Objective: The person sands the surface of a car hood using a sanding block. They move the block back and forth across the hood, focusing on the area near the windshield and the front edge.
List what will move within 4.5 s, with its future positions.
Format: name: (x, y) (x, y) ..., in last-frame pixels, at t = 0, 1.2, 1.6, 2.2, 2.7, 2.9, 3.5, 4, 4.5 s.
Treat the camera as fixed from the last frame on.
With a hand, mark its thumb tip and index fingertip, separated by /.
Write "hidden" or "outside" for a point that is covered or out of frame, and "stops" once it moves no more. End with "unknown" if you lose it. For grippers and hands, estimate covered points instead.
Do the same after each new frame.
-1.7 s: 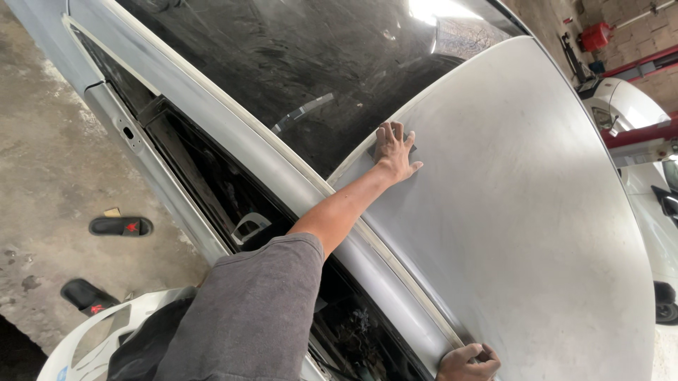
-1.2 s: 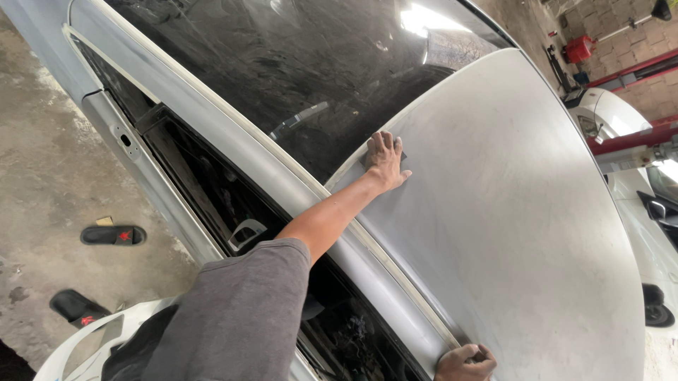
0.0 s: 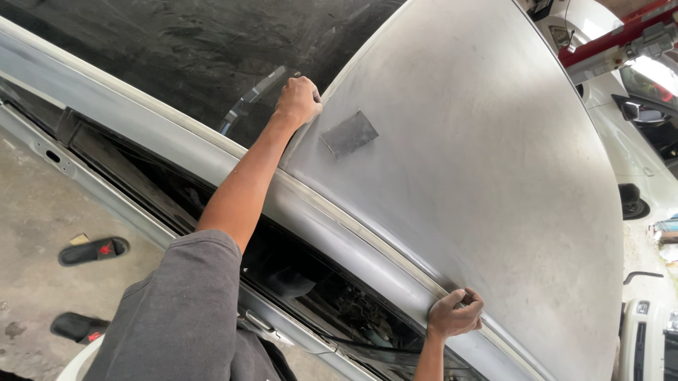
dark gray sanding block: (350, 134) (350, 134) (350, 134) (350, 134) (334, 136) (355, 107) (383, 166) (385, 226) (387, 221)
left hand: (318, 108)/(320, 103) (320, 96)/(316, 82) (314, 102)/(311, 89) (334, 112)/(335, 95) (368, 156)/(350, 108) (378, 145)/(358, 103) (391, 201)/(393, 159) (376, 248)/(387, 237) (381, 246)/(389, 230)
right hand: (462, 292)/(466, 290) (460, 291)/(464, 289) (458, 290)/(462, 289) (458, 290)/(462, 288) (461, 287)/(461, 289) (454, 291)/(454, 292) (455, 294)/(455, 293) (455, 301)/(454, 300) (456, 305)/(455, 305)

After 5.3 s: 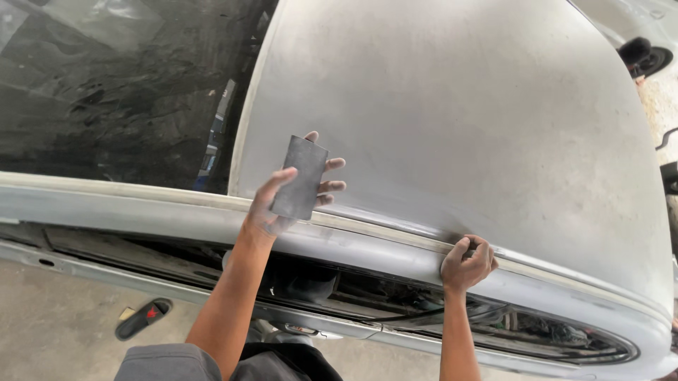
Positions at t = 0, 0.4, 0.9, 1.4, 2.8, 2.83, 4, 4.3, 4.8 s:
dark gray sanding block: (300, 178) (282, 135) (319, 128) (398, 192) (302, 91) (302, 90) (316, 156) (203, 165) (199, 226)
left hand: (290, 170)/(312, 136) (316, 151)/(294, 115) (369, 169)/(346, 119) (394, 190)/(396, 139) (363, 183)/(361, 140) (361, 179)/(358, 135) (322, 167)/(353, 145) (197, 163)/(191, 139) (210, 231)/(191, 219)

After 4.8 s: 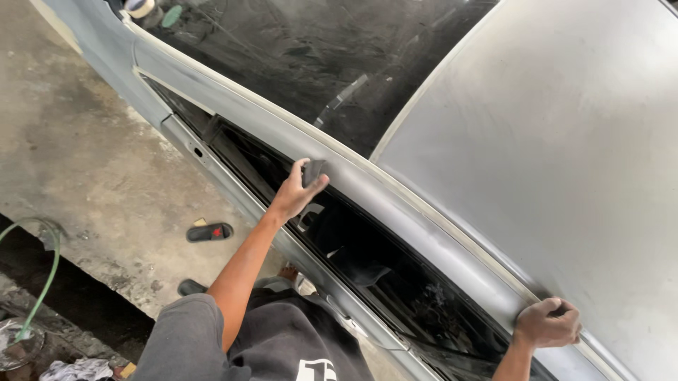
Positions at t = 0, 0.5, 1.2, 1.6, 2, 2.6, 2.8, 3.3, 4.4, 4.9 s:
dark gray sanding block: (311, 173) (260, 226) (176, 329) (344, 245) (461, 267) (433, 186) (434, 146) (474, 84) (453, 180) (478, 131)
left hand: (323, 179)/(307, 164) (271, 231)/(260, 220) (180, 309)/(181, 317) (363, 228)/(357, 226) (411, 193)/(415, 185) (388, 170)/(393, 166) (384, 173)/(389, 171) (380, 175)/(385, 173) (378, 181)/(383, 182) (377, 180)/(382, 180)
right hand: (557, 304)/(553, 304) (557, 296)/(553, 295) (537, 281)/(546, 281) (331, 253)/(355, 210) (452, 253)/(489, 239) (416, 204)/(424, 170) (425, 162)/(422, 128) (441, 103)/(454, 76) (444, 192)/(449, 159) (471, 139)/(482, 112)

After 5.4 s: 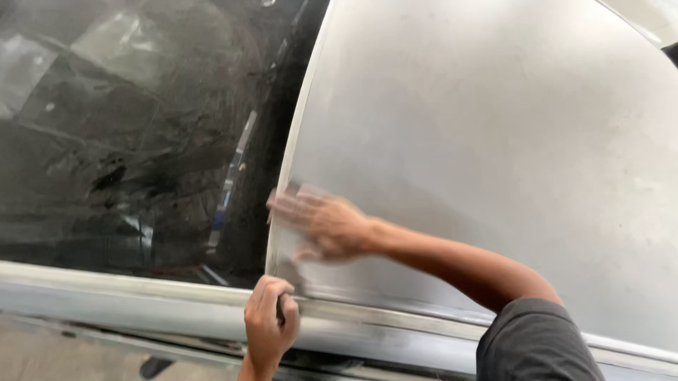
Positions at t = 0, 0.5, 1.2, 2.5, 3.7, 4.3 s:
dark gray sanding block: (300, 203) (348, 91) (317, 127) (353, 105) (298, 195) (487, 240)
left hand: (282, 295)/(288, 294) (282, 294)/(286, 294) (282, 296)/(287, 292) (284, 287)/(289, 288) (285, 290)/(289, 292) (275, 274)/(272, 270)
right hand: (306, 214)/(294, 172) (304, 152)/(315, 108) (291, 176)/(296, 121) (307, 143)/(329, 99) (322, 172)/(307, 155) (472, 250)/(478, 238)

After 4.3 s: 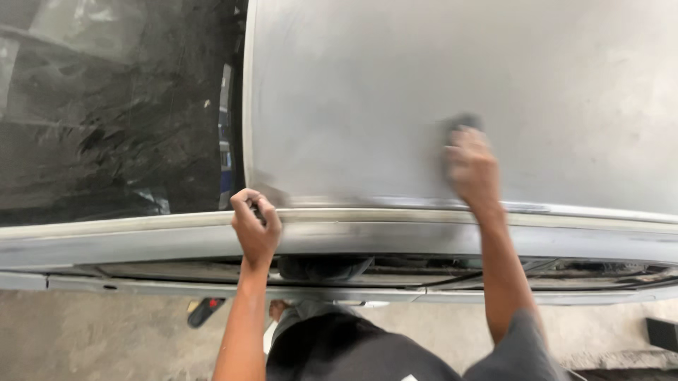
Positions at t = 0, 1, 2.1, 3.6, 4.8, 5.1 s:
dark gray sanding block: (464, 138) (288, 86) (308, 64) (309, 114) (256, 169) (247, 165)
left hand: (260, 197)/(255, 193) (347, 123)/(307, 88) (357, 107)/(324, 62) (346, 136)/(322, 96) (254, 173)/(242, 159) (227, 165)/(240, 174)
right hand: (449, 150)/(456, 138) (449, 190)/(462, 175) (454, 201)/(466, 186) (445, 191)/(462, 176) (453, 186)/(465, 174) (452, 189)/(462, 174)

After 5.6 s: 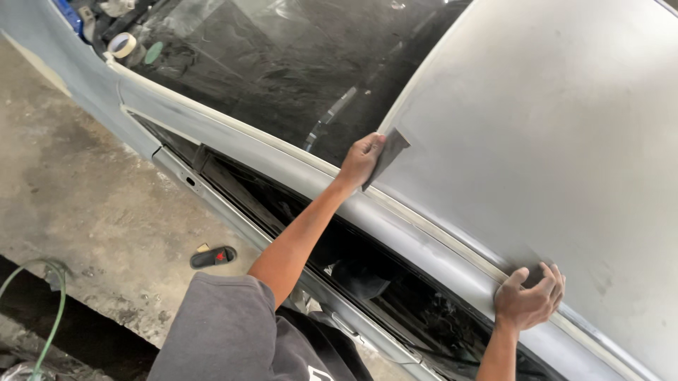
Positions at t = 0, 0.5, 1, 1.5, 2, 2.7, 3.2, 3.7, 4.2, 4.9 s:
dark gray sanding block: (386, 158) (413, 159) (408, 153) (409, 155) (453, 217) (429, 156) (426, 177) (415, 127) (450, 142) (483, 168)
left hand: (382, 134)/(390, 147) (421, 174)/(408, 142) (399, 133)/(426, 142) (407, 159)/(399, 135) (449, 223)/(475, 197) (434, 183)/(447, 159) (422, 157)/(433, 125) (421, 148)/(433, 119) (451, 142)/(452, 103) (472, 181)/(490, 154)
right hand: (525, 273)/(540, 267) (524, 272)/(540, 266) (524, 275)/(539, 269) (523, 275)/(537, 269) (520, 277)/(534, 270) (516, 276)/(531, 270) (519, 276)/(535, 269) (516, 279)/(533, 271) stops

